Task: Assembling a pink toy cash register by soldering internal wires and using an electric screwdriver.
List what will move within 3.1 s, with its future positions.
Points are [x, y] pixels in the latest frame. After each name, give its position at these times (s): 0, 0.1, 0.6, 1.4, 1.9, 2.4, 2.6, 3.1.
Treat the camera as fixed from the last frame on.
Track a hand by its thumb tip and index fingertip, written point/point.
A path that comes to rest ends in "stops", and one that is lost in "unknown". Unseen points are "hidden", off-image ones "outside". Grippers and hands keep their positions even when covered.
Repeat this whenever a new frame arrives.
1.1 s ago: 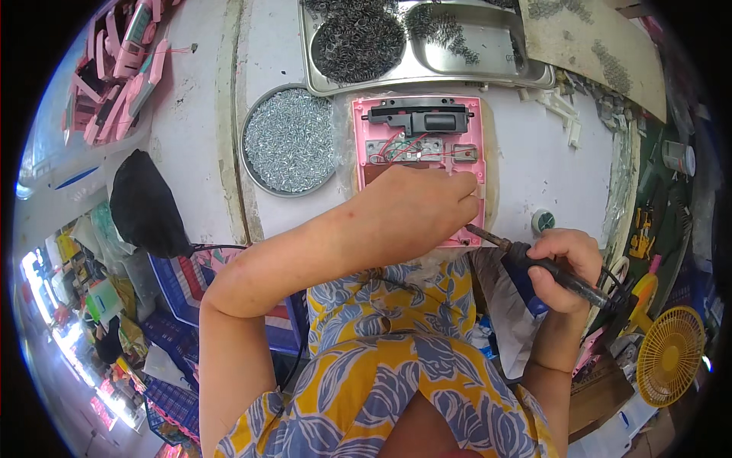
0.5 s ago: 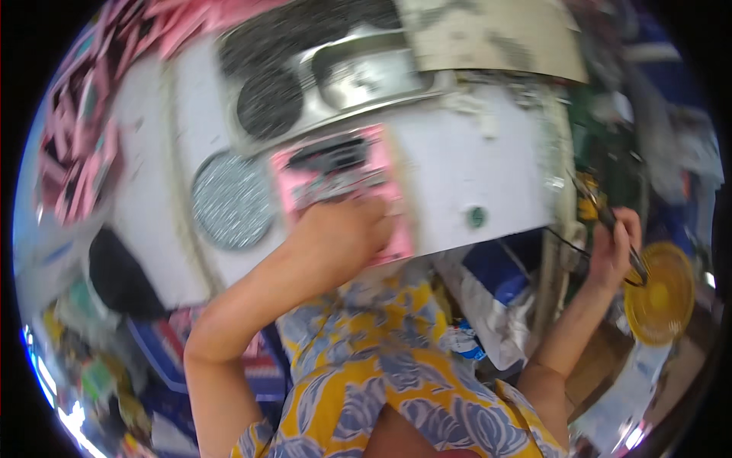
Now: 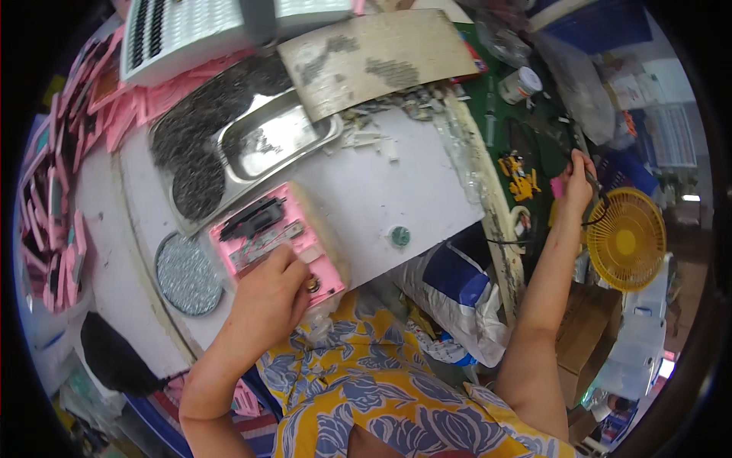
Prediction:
black soldering iron: [584, 166] [570, 146] stops
left hand: [302, 290]/[303, 276] [309, 282]/[305, 278] [311, 278]/[307, 259] [296, 255]/[296, 236] [283, 256]/[280, 245] [284, 256]/[282, 246] [290, 257]/[293, 235] [297, 261]/[300, 232]
right hand: [580, 156]/[580, 157] [586, 155]/[581, 154] [589, 158]/[582, 160] [332, 286]/[326, 265] [307, 224]/[322, 220] [318, 225]/[320, 217] [333, 212]/[331, 213] [314, 220]/[330, 219]

